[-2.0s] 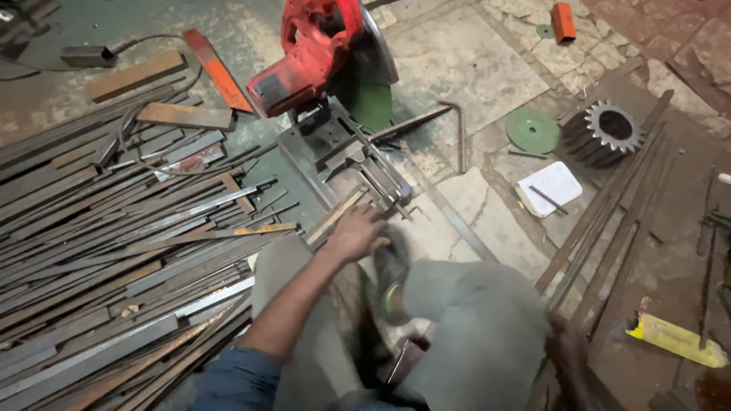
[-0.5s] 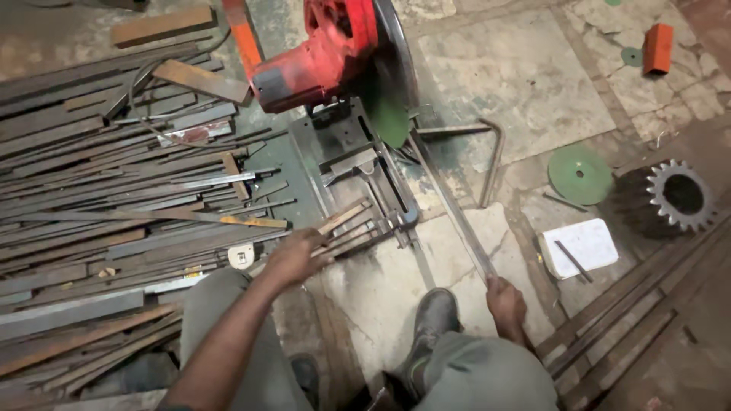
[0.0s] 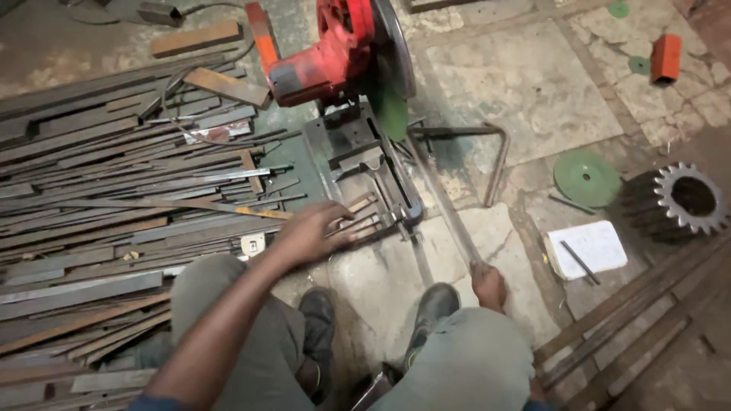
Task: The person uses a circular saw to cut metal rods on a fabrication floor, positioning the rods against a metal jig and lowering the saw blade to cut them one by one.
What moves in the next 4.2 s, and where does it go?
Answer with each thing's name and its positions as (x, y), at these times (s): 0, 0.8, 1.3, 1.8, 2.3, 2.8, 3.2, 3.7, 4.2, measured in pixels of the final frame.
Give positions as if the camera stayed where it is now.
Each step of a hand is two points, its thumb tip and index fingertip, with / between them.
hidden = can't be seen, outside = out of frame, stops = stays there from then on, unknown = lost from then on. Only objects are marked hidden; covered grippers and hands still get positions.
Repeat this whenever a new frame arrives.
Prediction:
long steel angle bar: (452, 219) (470, 242) (436, 245) (442, 222) (442, 222) (442, 222) (430, 203) stops
red chop saw head: (340, 51) (340, 51) (340, 51) (340, 51) (359, 47) (353, 12) (344, 31) (355, 42) (353, 37)
left hand: (352, 240)/(345, 219) (379, 229)/(374, 223) (373, 196)/(369, 191) (403, 178)/(398, 171) (383, 46)/(350, 43) outside outside (394, 3)/outside outside
right hand: (473, 259)/(479, 270) (492, 299)/(491, 312) (479, 306)/(480, 314) (518, 307)/(515, 303) (562, 213)/(564, 198) (447, 208)/(464, 196) (428, 214)/(433, 223) stops

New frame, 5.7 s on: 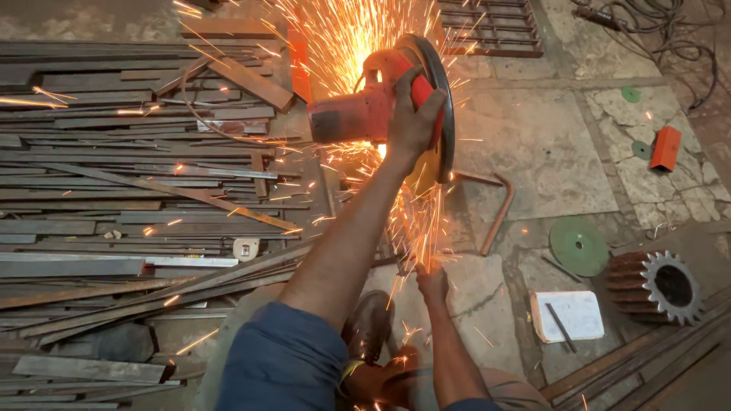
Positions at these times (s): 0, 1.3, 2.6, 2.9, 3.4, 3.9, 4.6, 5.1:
long steel angle bar: (425, 245) (423, 251) (440, 287) stops
red chop saw head: (388, 105) (397, 101) (399, 101) (400, 86) (425, 130) stops
vise screw with crank handle: (403, 272) (403, 272) (400, 274) (405, 278) (398, 286) (403, 285) (408, 299) (411, 302)
left hand: (441, 94)/(417, 70) (450, 92)/(420, 64) (460, 75)/(446, 40) (435, 51)/(408, 14) (282, 213)/(279, 206) (342, 224)/(334, 197) (344, 222)/(343, 191) (348, 224)/(345, 203)
right hand: (417, 261)/(425, 262) (419, 257)/(420, 269) (392, 271)/(391, 280) (395, 279)/(396, 278) (420, 287)/(411, 290) (440, 266)/(433, 269) (406, 305)/(405, 311) (419, 297)/(439, 290)

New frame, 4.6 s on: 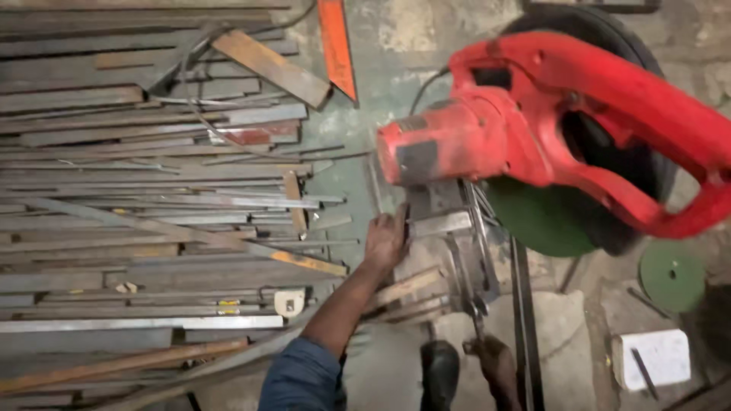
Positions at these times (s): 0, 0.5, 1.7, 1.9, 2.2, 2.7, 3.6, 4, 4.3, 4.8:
orange tube with mitred end: (336, 43) (336, 43) (336, 43) (336, 43) (332, 7) (333, 62) (328, 182) (359, 246) (366, 316) (411, 282)
rusty rectangular steel tube: (272, 69) (272, 69) (285, 62) (316, 62) (319, 69) (311, 105) (291, 174) (300, 186) (324, 202) (357, 229)
short shiny steel tube: (436, 225) (435, 230) (252, 222) (250, 222) (254, 219) (254, 225) (227, 232) stops
vise screw with crank handle: (477, 331) (487, 343) hidden hidden hidden hidden (485, 362) stops
left hand: (401, 245)/(400, 209) (409, 252)/(405, 227) (275, 230)/(234, 205) (274, 232)/(232, 208) (277, 231)/(237, 206) (271, 228)/(235, 201) (308, 214)/(284, 189) (307, 216)/(289, 192) (313, 240)/(296, 187) (322, 274)/(324, 214)
right hand: (475, 338)/(471, 341) (494, 335)/(517, 326) (328, 96)/(331, 54) (348, 82)/(367, 50) (341, 93)/(346, 86) (323, 122)/(324, 120) (318, 219)/(326, 218) (356, 285)/(357, 279) (359, 363)/(366, 339) (360, 293)/(370, 281)

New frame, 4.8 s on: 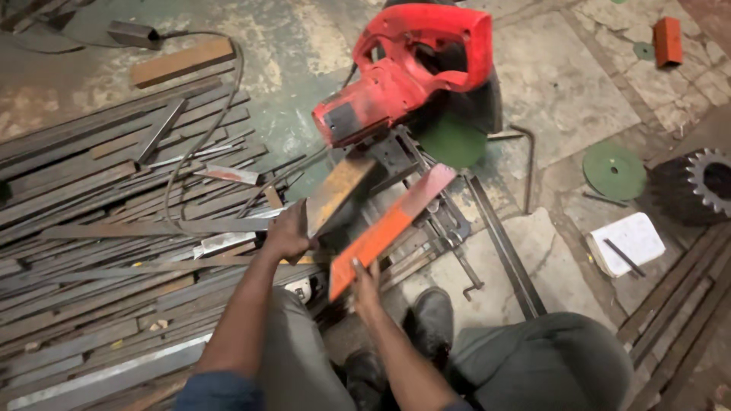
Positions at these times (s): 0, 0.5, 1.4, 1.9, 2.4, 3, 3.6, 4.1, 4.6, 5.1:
orange tube with mitred end: (388, 228) (433, 177) (391, 204) stops
rusty rectangular steel tube: (331, 200) (385, 201) (427, 190) (438, 207) (428, 195) (421, 206) stops
vise screw with crank handle: (467, 272) (467, 272) (474, 271) (472, 281) (471, 267) (477, 268) (481, 259) (497, 263) (512, 251) (502, 254)
left hand: (316, 246)/(302, 199) (353, 243)/(352, 199) (395, 217)/(385, 209) (413, 232)/(407, 218) (409, 207)/(406, 190) (436, 226)/(430, 207) (440, 246)/(437, 217) (429, 231)/(427, 194) (426, 222)/(421, 186) (432, 224)/(428, 186)
right hand: (355, 261)/(362, 252) (346, 243)/(347, 238) (486, 287)/(479, 284) (488, 302)/(482, 298) (470, 275)/(463, 277) (475, 307)/(467, 299) (481, 270)/(476, 276) (475, 280)/(464, 292) (481, 272)/(485, 264) (493, 263)/(478, 273)

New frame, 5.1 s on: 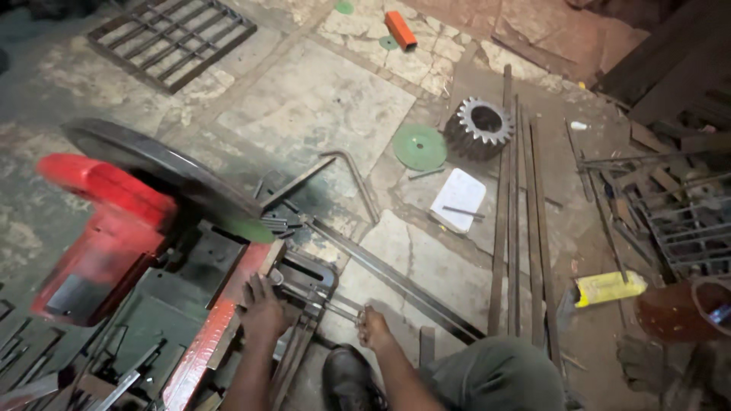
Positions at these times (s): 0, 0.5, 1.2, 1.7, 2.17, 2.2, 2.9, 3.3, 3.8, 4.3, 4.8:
long steel angle bar: (394, 281) (394, 281) (394, 281) (394, 281) (383, 293) (383, 296) (556, 270) (439, 265) (336, 261) (329, 300) (319, 294)
red chop saw head: (120, 223) (120, 223) (120, 223) (120, 223) (120, 223) (120, 223) (120, 223) (120, 223) (124, 215) (100, 249) (113, 236)
vise screw with crank handle: (346, 312) (339, 330) (331, 336) stops
left hand: (287, 309)/(260, 276) (332, 354)/(329, 310) (331, 346)/(329, 307) (343, 330)/(325, 301) (346, 360)/(335, 330) (346, 359)/(335, 329) (310, 344)/(295, 322) (289, 356)/(263, 336) (172, 212)/(91, 208) (70, 175)/(35, 181) (89, 175)/(66, 175)
right hand: (366, 300)/(359, 320) (352, 338)/(361, 318) (364, 331)/(368, 338) (432, 191)/(434, 199) (440, 333)/(437, 328) (442, 337)/(436, 331) (555, 239)/(554, 236) (426, 272)/(422, 275) (383, 283)/(386, 299) (372, 315)/(378, 330) (363, 318)/(372, 319)

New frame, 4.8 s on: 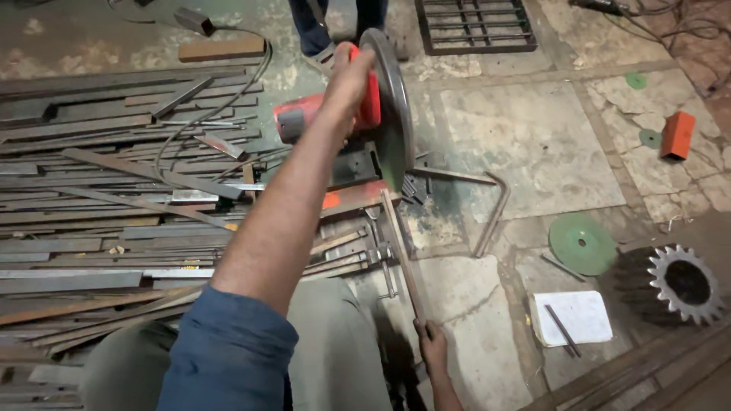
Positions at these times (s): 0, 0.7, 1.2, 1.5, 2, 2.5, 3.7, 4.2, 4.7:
long steel angle bar: (408, 268) (406, 267) (406, 264) (410, 248) (409, 261) (404, 252) stops
red chop saw head: (348, 103) (343, 121) (348, 133) (358, 121) (348, 113) (350, 111) (349, 110) (352, 111) (354, 116)
left hand: (371, 58)/(362, 51) (367, 93)/(343, 64) (372, 111)/(352, 85) (380, 99)/(346, 74) (385, 103)/(357, 73) (391, 95)/(362, 63) (389, 90)/(372, 66) (399, 106)/(378, 74) (399, 115)/(382, 87)
right hand: (416, 318)/(422, 328) (414, 309)/(426, 308) (421, 264)/(431, 268) (411, 270)/(420, 274) (408, 298)/(418, 303) (407, 281)/(414, 290) (409, 288)/(414, 292) (408, 283)/(412, 287) (408, 281)/(414, 287)

